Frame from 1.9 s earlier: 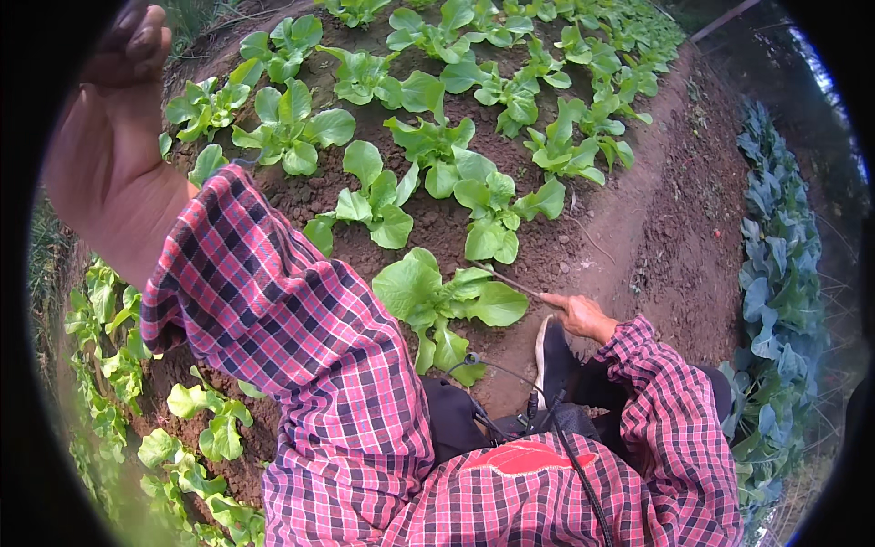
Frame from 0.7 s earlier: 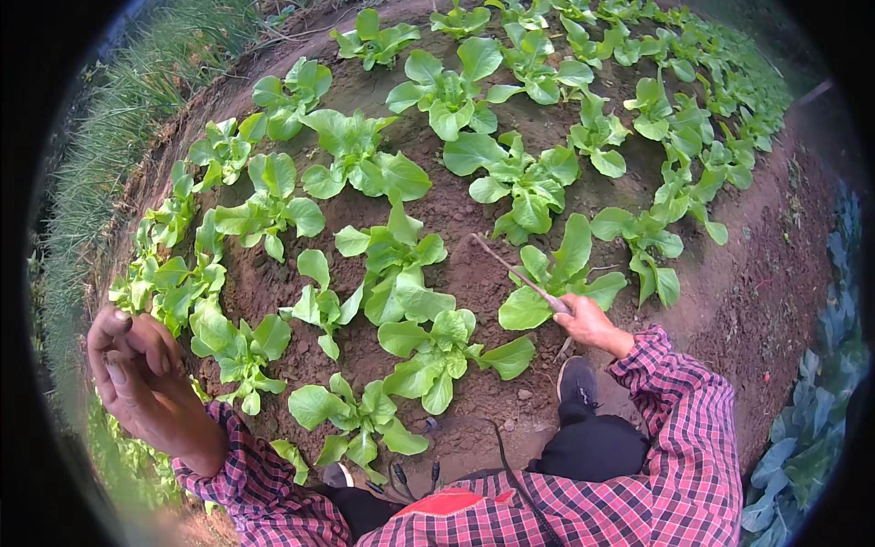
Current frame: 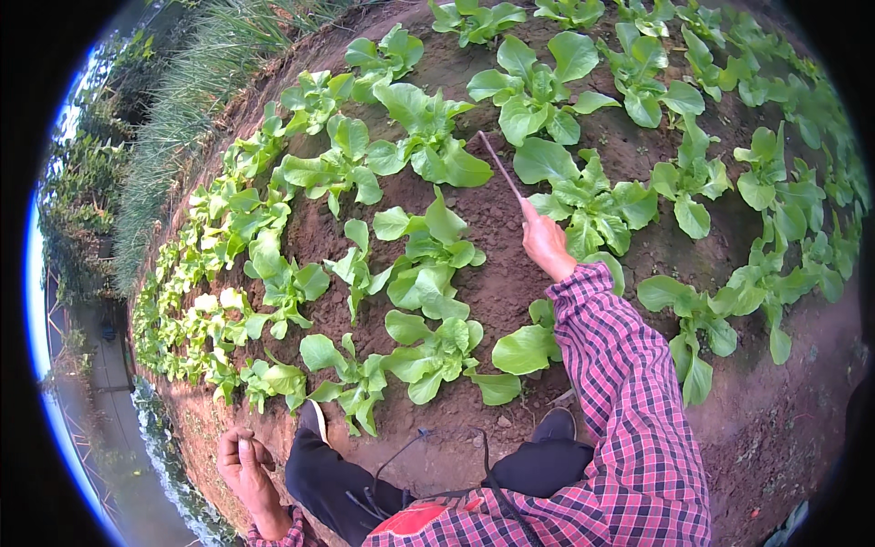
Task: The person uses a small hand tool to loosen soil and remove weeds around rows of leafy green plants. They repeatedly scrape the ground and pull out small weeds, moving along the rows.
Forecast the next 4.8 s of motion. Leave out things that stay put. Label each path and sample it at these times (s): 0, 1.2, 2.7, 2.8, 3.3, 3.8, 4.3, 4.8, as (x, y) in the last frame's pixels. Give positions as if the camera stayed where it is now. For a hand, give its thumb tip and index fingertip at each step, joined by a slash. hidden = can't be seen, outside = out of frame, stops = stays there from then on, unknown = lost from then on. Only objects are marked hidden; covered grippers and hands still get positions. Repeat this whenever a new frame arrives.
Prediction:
small metal hand hoe: (509, 179) (572, 188) (527, 242) (557, 211) (637, 221) (669, 177) (648, 298) (649, 335)
left hand: (240, 437)/(246, 435) (499, 301)/(493, 301) (493, 301)/(489, 302) (494, 302)/(489, 302) (494, 303)/(487, 303) (495, 304)/(487, 303) (492, 300)/(484, 298) (492, 297)/(485, 297)
right hand: (529, 232)/(527, 207) (549, 235)/(568, 217) (514, 305)/(529, 273) (553, 277)/(566, 247) (636, 272)/(645, 250) (657, 227)/(667, 211) (638, 345)/(651, 322) (633, 389)/(649, 366)

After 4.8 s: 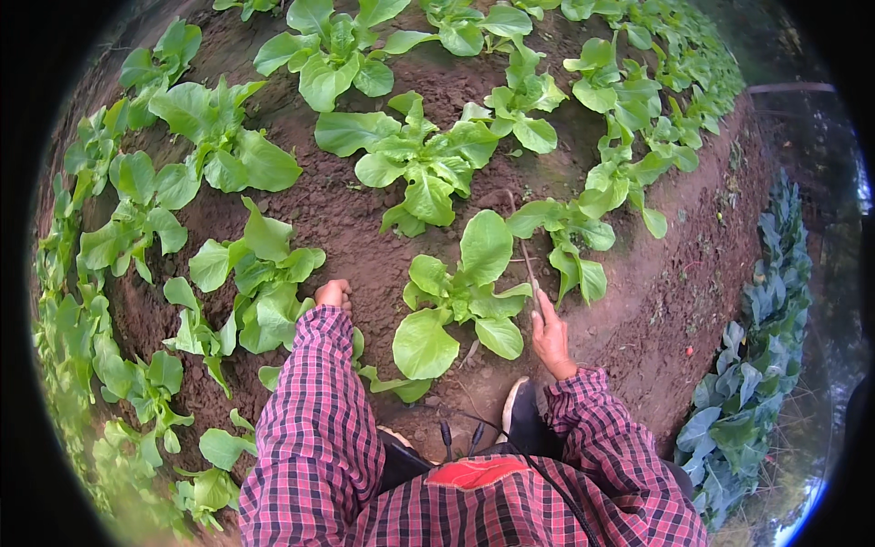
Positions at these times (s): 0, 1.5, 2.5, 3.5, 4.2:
small metal hand hoe: (526, 257) (488, 278) (552, 362) (555, 324) (608, 267)
left hand: (346, 287)/(339, 291) (346, 284)/(339, 287) (373, 282)/(368, 280) (476, 363)/(468, 350) (477, 371)/(469, 343)
right hand: (535, 312)/(540, 285) (511, 337)/(509, 307) (590, 384)/(578, 367) (570, 371)/(570, 350) (595, 312)/(607, 290)

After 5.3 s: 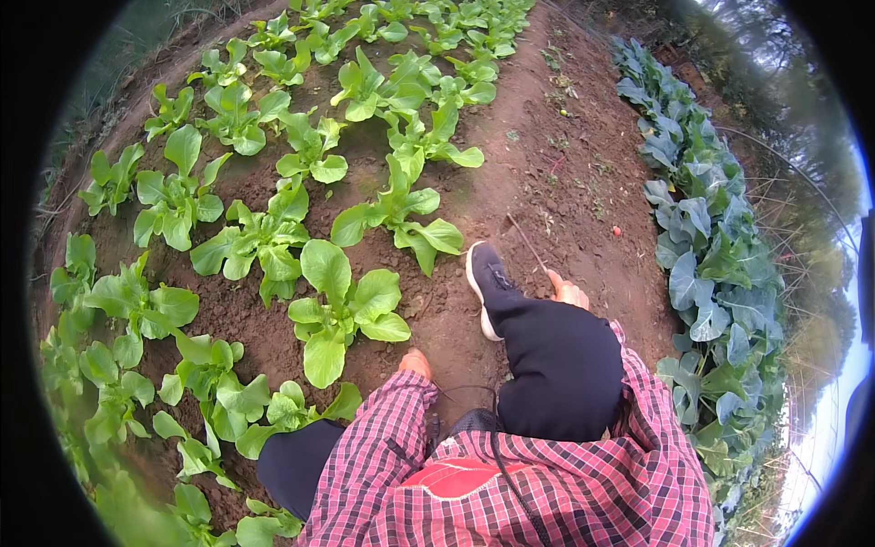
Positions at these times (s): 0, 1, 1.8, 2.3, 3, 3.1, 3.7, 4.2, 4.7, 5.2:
small metal hand hoe: (533, 252) (389, 204) (407, 201) (395, 171) (365, 158) (369, 170) (342, 138) (398, 169) (403, 162) (449, 218)
left hand: (430, 368)/(419, 364) (506, 381)/(501, 383) (438, 475)/(425, 481) (441, 454)/(446, 463) (452, 465)/(460, 471) (445, 458)/(454, 464) (443, 457)/(452, 465) (433, 453)/(440, 458) (430, 454)/(436, 458) (424, 461)/(430, 466)
right hand: (557, 303)/(555, 275) (444, 209)/(430, 202) (460, 199)/(444, 195) (436, 194)/(427, 184) (374, 181)/(364, 163) (393, 193)/(382, 175) (368, 167)/(360, 155) (422, 198)/(413, 181) (419, 192)/(412, 172) (496, 243)/(480, 229)

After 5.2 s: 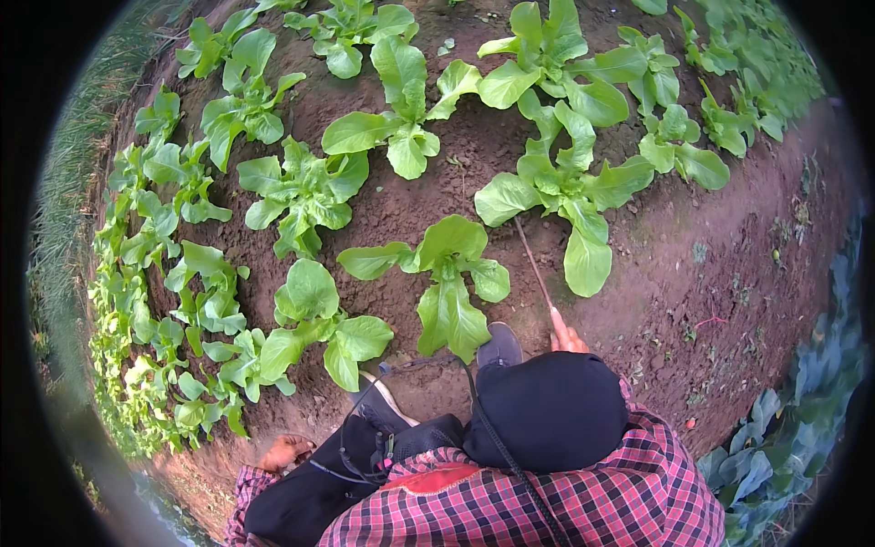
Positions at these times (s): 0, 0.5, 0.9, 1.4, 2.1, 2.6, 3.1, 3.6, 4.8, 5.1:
small metal hand hoe: (536, 269) (512, 233) (493, 242) (384, 126) (416, 195) (426, 197) (551, 258) (480, 202) (423, 336) (414, 358)
left hand: (310, 447)/(313, 452) (318, 448)/(318, 457) (331, 464)/(333, 473) (352, 492)/(358, 493) (334, 483)/(339, 487) (322, 459)/(324, 467) (327, 464)/(329, 470) (312, 443)/(313, 452) (369, 329)/(375, 310) (383, 346)/(384, 338)
right hand: (553, 341)/(554, 312) (547, 299)/(542, 271) (539, 292)/(525, 268) (410, 174)/(409, 163) (447, 245)/(438, 210) (490, 245)/(469, 220) (602, 316)/(592, 294) (541, 260)/(527, 235) (498, 318)/(467, 296) (479, 350)/(448, 321)

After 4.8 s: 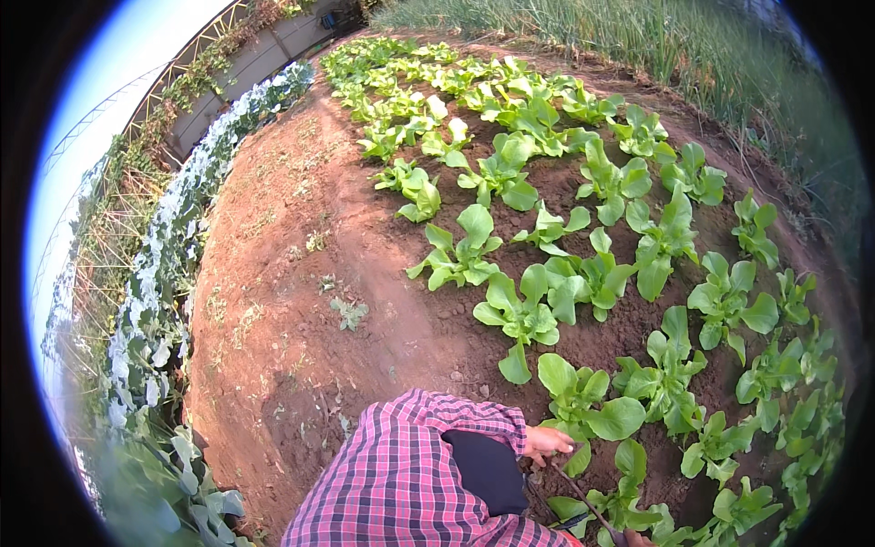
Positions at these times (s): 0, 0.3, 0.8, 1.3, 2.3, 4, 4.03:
small metal hand hoe: (591, 506) (585, 509) outside outside outside (753, 504) (753, 498)
left hand: (574, 450)/(575, 443) (556, 460)/(558, 457) (652, 485)/(656, 484) (650, 542)/(650, 539) (703, 529)/(696, 526) (652, 489)/(650, 490) (652, 488)/(650, 489)
right hand: outside/(629, 533) outside/(623, 530) outside outside outside (736, 525)/(747, 517) (728, 531)/(739, 522)

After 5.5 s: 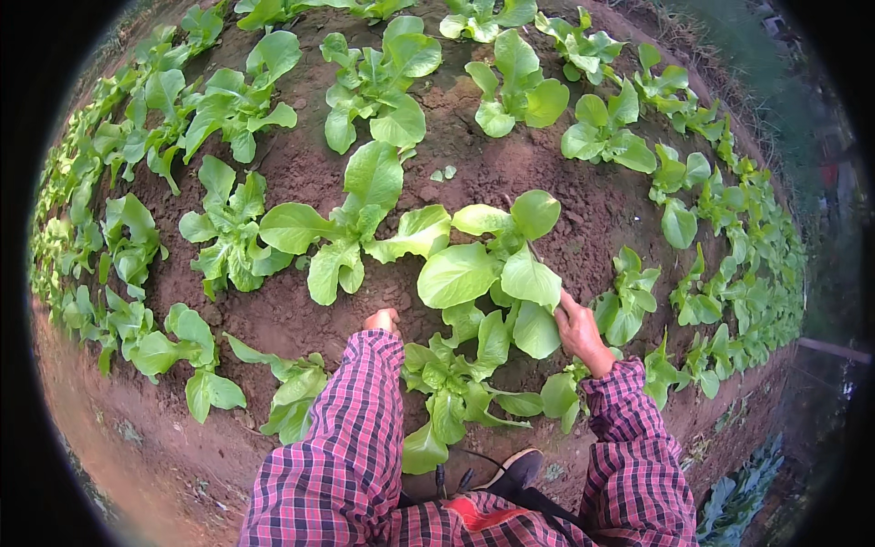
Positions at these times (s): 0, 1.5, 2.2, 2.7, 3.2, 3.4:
small metal hand hoe: (541, 267) (446, 287) (464, 367) (515, 346) (505, 373) (522, 422)
left hand: (393, 316)/(386, 322) (396, 318)/(387, 317) (384, 325)/(381, 337) (463, 380)/(480, 334) (444, 407)/(460, 398) (440, 402)/(458, 399)
right hand: (554, 305)/(553, 282) (451, 344)/(459, 313) (473, 418)/(476, 389) (533, 391)/(533, 365) (515, 431)/(519, 408) (527, 471)/(532, 450)

